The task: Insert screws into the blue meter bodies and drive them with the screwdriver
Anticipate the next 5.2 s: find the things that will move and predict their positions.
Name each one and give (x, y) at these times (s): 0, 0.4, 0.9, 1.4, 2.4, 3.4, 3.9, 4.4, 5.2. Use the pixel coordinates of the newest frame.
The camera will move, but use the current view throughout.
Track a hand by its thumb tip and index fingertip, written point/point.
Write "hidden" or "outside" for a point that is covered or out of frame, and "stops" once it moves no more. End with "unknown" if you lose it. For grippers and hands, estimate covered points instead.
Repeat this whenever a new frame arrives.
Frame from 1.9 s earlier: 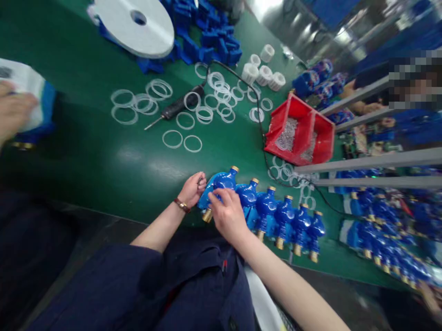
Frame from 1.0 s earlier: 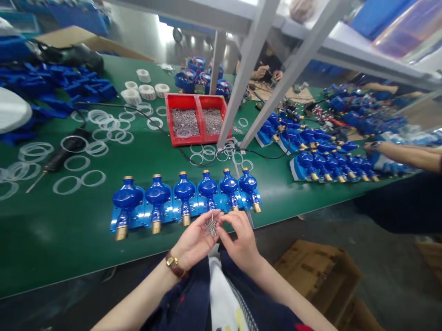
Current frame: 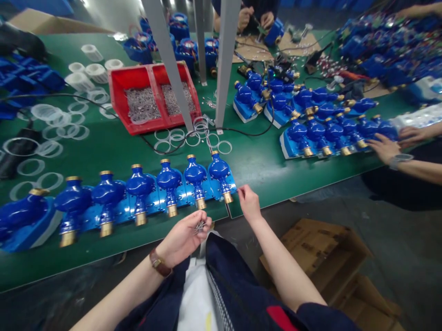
handful of silver screws: (200, 224) (201, 222) (201, 225) (199, 231) (189, 235) (191, 229) (182, 237) (170, 246) (129, 231)
left hand: (205, 213)/(205, 217) (204, 209)/(209, 208) (202, 211)/(204, 211) (201, 214)/(202, 217) (193, 230)/(200, 214) (195, 221)/(199, 221) (186, 227)/(188, 226) (174, 236)/(176, 232) (137, 230)/(144, 226)
right hand: (238, 188)/(237, 191) (232, 201)/(228, 193) (211, 222)/(207, 221) (206, 221)/(204, 220) (196, 225)/(194, 228) (219, 194)/(220, 196) (213, 186)/(212, 191) (203, 189)/(199, 186) (154, 230)/(157, 222)

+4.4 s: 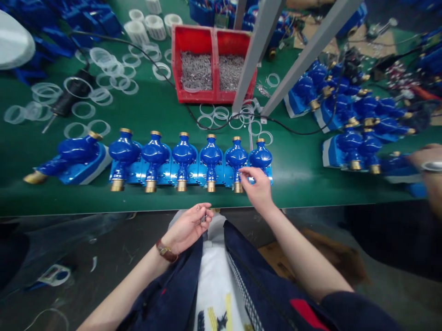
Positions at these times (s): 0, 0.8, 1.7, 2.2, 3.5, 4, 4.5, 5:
handful of silver screws: (204, 218) (175, 194) (162, 193) (161, 196) hidden (134, 198) (125, 196) (121, 201)
left hand: (208, 210)/(211, 207) (184, 195)/(187, 193) (175, 195)/(185, 195) (173, 199)/(172, 204) (155, 194)/(161, 194) (149, 197)/(151, 205) (139, 192)/(146, 198) (137, 199)/(140, 209)
right hand: (243, 174)/(239, 169) (197, 199)/(198, 193) (233, 186)/(233, 188) (170, 205)/(167, 204) (208, 184)/(209, 186) (152, 204)/(151, 201) (180, 184)/(181, 186) (137, 203)/(136, 203)

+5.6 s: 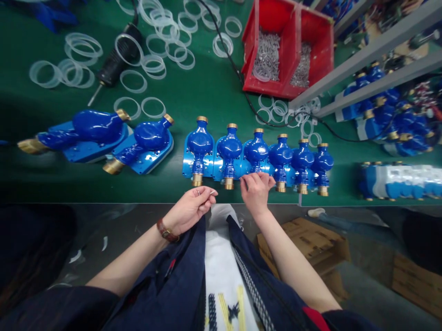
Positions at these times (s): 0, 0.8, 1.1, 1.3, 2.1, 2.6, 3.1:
handful of silver screws: (207, 199) (207, 203) (196, 202) hidden hidden hidden (176, 202)
left hand: (214, 190)/(215, 194) (211, 193)/(210, 197) (198, 194)/(204, 195) (201, 194)/(208, 190) (190, 201)/(193, 189) (184, 200)/(184, 198) (179, 192)/(185, 191)
right hand: (241, 179)/(242, 180) (212, 200)/(209, 195) (218, 178)/(218, 178) (218, 179)/(216, 173) (214, 176)/(216, 177) (215, 176)/(216, 181) (184, 203)/(181, 198)

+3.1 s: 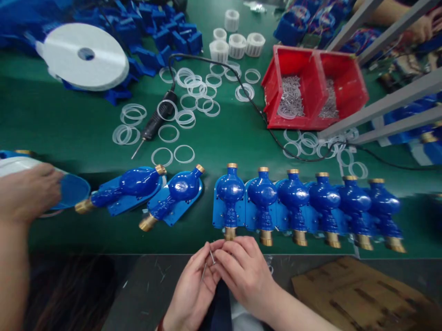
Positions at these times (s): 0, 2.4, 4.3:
left hand: (211, 246)/(218, 244) (204, 195)/(211, 193) (409, 143)/(404, 135)
right hand: (220, 268)/(217, 260) (267, 222)/(267, 227) outside

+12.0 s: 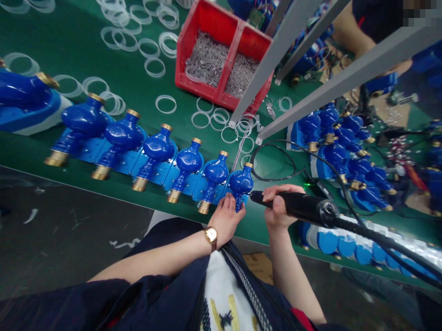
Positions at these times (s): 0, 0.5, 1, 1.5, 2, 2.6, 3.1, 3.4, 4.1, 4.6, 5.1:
black corded electric screwdriver: (296, 205) (342, 230) (271, 202) (267, 191) (263, 189) (265, 190) (259, 188) (260, 185) (226, 180) (210, 173) (212, 168)
left hand: (234, 215)/(244, 204) (235, 213)/(244, 203) (239, 210)/(244, 201) (241, 211)/(246, 203) (241, 214)/(247, 204) (217, 206)/(221, 194) (216, 206)/(222, 193) (217, 204)/(223, 193) stops
right hand: (276, 195)/(283, 192) (305, 207)/(312, 195) (245, 189)/(255, 184) (243, 184)/(249, 178) (242, 184)/(248, 178) (239, 184)/(248, 177) (237, 182)/(244, 175) (239, 179)/(245, 174) (202, 172)/(213, 163) (191, 169)/(199, 160) (195, 170)/(199, 161)

